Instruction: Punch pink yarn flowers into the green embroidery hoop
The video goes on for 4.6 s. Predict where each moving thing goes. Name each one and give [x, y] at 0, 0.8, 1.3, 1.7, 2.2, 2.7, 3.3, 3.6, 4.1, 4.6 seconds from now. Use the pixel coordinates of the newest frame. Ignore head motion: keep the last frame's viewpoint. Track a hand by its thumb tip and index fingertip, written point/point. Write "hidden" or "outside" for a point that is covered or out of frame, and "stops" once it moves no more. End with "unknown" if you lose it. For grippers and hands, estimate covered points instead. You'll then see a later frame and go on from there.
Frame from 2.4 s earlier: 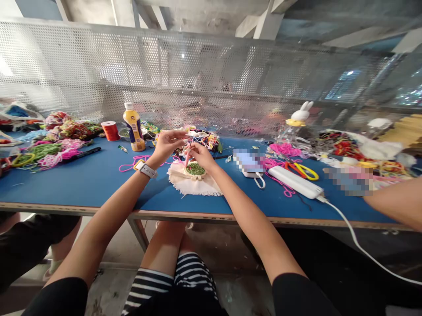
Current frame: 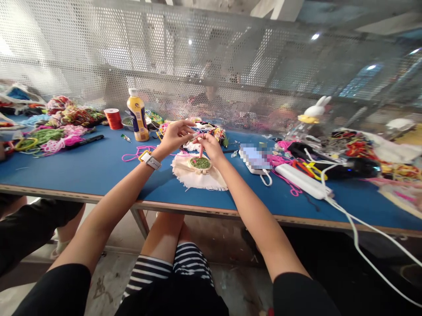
left hand: [197, 136]/[196, 128] [199, 135]/[197, 127] [202, 141]/[199, 133] [200, 141]/[198, 134] [200, 145]/[201, 134] [199, 144]/[198, 131] [191, 126]/[185, 119] [194, 128]/[190, 119] [196, 126]/[189, 118] [198, 127]/[190, 117]
right hand: [196, 136]/[197, 139] [199, 135]/[202, 126] [203, 136]/[204, 134] [205, 130]/[209, 125] [201, 138]/[203, 134] [203, 131]/[201, 133] [193, 143]/[200, 143] [192, 142]/[199, 143] [191, 140]/[195, 143] [191, 141]/[189, 143]

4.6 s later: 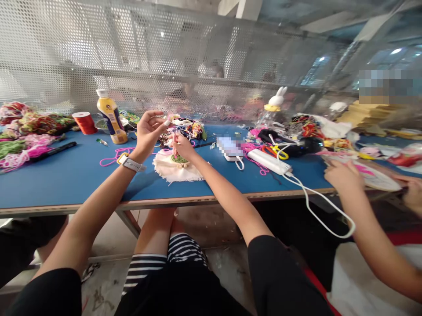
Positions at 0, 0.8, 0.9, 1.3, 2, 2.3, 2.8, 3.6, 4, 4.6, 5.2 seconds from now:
left hand: [170, 124]/[162, 115] [173, 132]/[167, 123] [173, 132]/[167, 123] [171, 132]/[166, 122] [173, 132]/[168, 126] [176, 135]/[169, 127] [177, 136]/[170, 127] [177, 135]/[170, 127] [178, 136]/[171, 128] stops
right hand: [169, 138]/[167, 140] [166, 138]/[171, 143] [166, 138]/[170, 142] [168, 138]/[172, 143] [167, 142]/[172, 144] [168, 147]/[171, 146] [172, 130]/[173, 126] [174, 129]/[176, 126] [180, 131]/[177, 127] [177, 126]/[185, 126] [185, 118]/[183, 126]

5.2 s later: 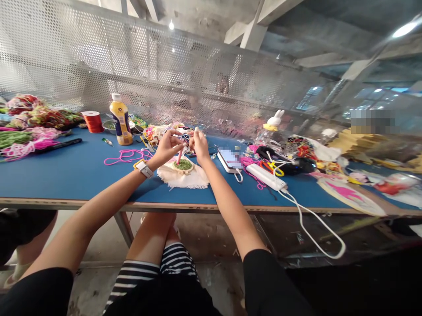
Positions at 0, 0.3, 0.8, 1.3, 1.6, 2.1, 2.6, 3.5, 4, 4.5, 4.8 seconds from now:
left hand: [186, 146]/[180, 136] [185, 146]/[180, 136] [179, 136]/[171, 128] [184, 144]/[176, 134] [183, 144]/[177, 134] [184, 146]/[178, 134] [183, 145]/[177, 133] [180, 145]/[179, 136] [181, 144]/[180, 135] [180, 144]/[185, 140] [173, 136]/[181, 134]
right hand: [193, 128]/[189, 135] [179, 157]/[178, 146] [178, 155]/[177, 147] [177, 155]/[179, 148] [177, 155]/[177, 147] [176, 156]/[177, 148] [178, 155]/[179, 148] [178, 156]/[179, 151] [177, 156]/[178, 152] [177, 156]/[178, 152] [177, 156]/[176, 150]

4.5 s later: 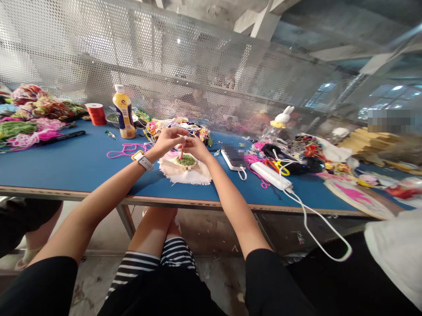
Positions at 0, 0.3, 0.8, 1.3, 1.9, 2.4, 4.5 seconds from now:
pink punch needle: [183, 150] [182, 148] [182, 148] [186, 143] [204, 131] [205, 131] [183, 132]
left hand: [184, 139]/[188, 135] [176, 130]/[185, 128] [170, 128]/[175, 121] [179, 133]/[182, 129] [180, 144]/[179, 149] [172, 143]/[171, 147] [177, 138]/[178, 136]
right hand: [180, 151]/[181, 146] [180, 151]/[179, 145] [178, 151]/[178, 145] [183, 141]/[185, 132] [202, 129]/[209, 126] [205, 128]/[212, 123] [191, 132]/[199, 130]

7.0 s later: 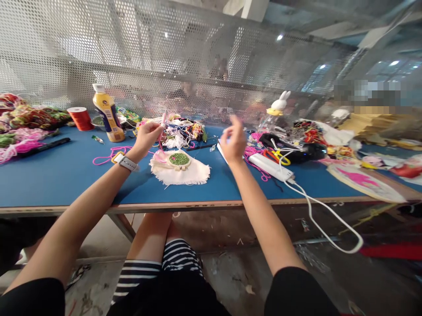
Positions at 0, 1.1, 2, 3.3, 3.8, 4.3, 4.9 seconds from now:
pink punch needle: [162, 122] hidden [203, 141] [192, 148] [194, 147] [200, 149] [204, 147]
left hand: [164, 127]/[164, 130] [154, 159]/[162, 159] [182, 170]/[183, 140] [180, 169]/[183, 141] [181, 157]/[184, 150] [175, 156]/[182, 146] [175, 157]/[181, 147]

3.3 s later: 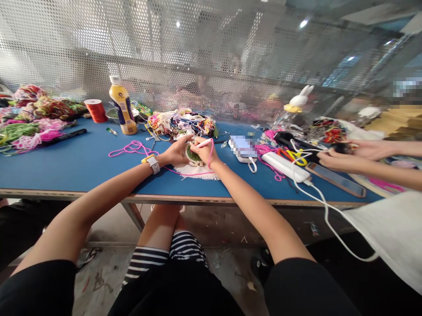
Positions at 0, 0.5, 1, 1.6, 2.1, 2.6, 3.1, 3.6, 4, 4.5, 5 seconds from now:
pink punch needle: [204, 143] [207, 141] [213, 144] [217, 142] [216, 143] [198, 155] [216, 149] [210, 153] [200, 160] [213, 157] [206, 160]
left hand: [190, 163]/[195, 136] [193, 151]/[195, 145] [187, 151]/[195, 141] [187, 151]/[194, 141] [187, 151]/[193, 141] [191, 149]/[194, 142] stops
right hand: [190, 145]/[198, 149] [191, 142]/[195, 147] [197, 144]/[203, 148] [203, 141]/[207, 146] [200, 142]/[205, 147] [189, 149]/[196, 154] [200, 145]/[202, 153] [198, 146]/[203, 154] [190, 151]/[197, 157] [197, 149]/[201, 157] [193, 151]/[199, 158]

